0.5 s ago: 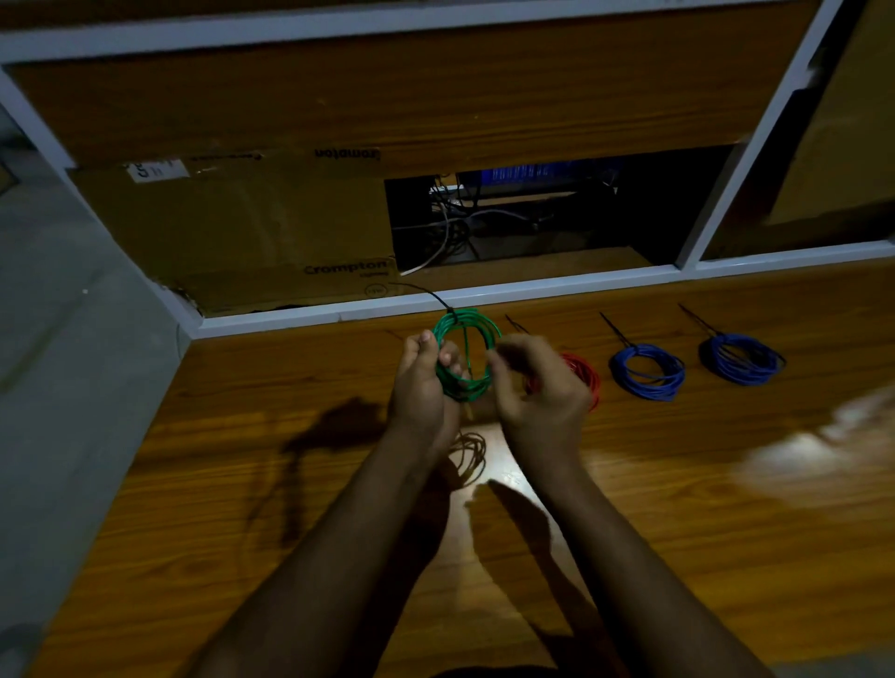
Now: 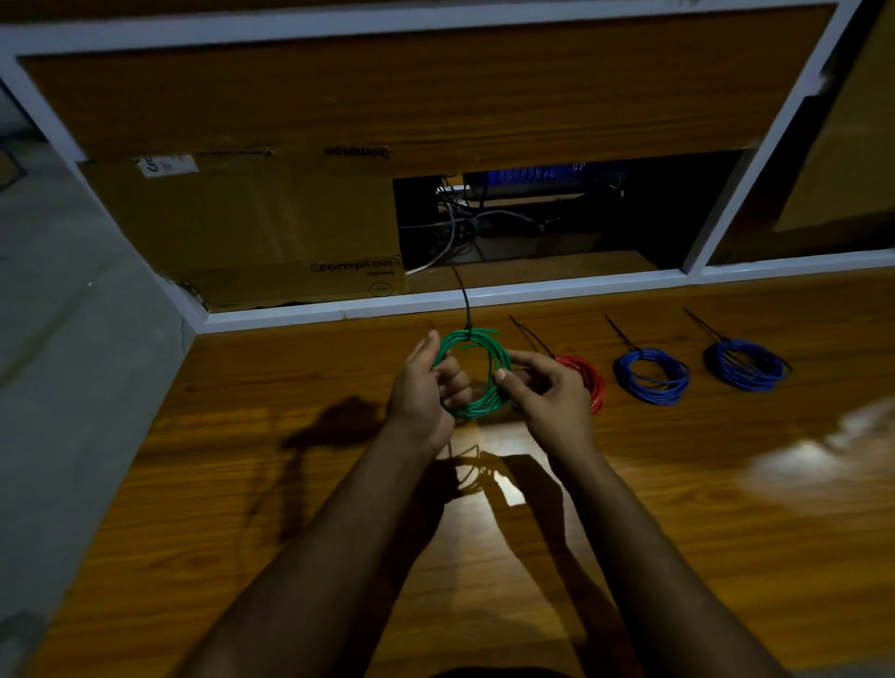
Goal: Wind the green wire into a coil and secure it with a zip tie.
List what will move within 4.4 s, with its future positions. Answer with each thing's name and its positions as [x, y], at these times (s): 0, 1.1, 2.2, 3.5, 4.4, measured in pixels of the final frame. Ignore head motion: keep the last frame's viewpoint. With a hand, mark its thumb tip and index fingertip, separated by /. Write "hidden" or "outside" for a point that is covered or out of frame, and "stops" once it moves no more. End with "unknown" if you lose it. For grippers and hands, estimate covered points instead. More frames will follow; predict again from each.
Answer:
green wire coil with black zip tie: [473, 373] [471, 385] [466, 374] [493, 395] [495, 391]
left hand: [435, 333]/[442, 351] [441, 339]/[451, 355] [446, 326]/[471, 350] [472, 379]/[464, 377] [473, 384]/[475, 372]
right hand: [502, 371]/[503, 353] [467, 327]/[473, 334] [466, 409]/[474, 382] [509, 385]/[520, 370] [509, 397]/[511, 377]

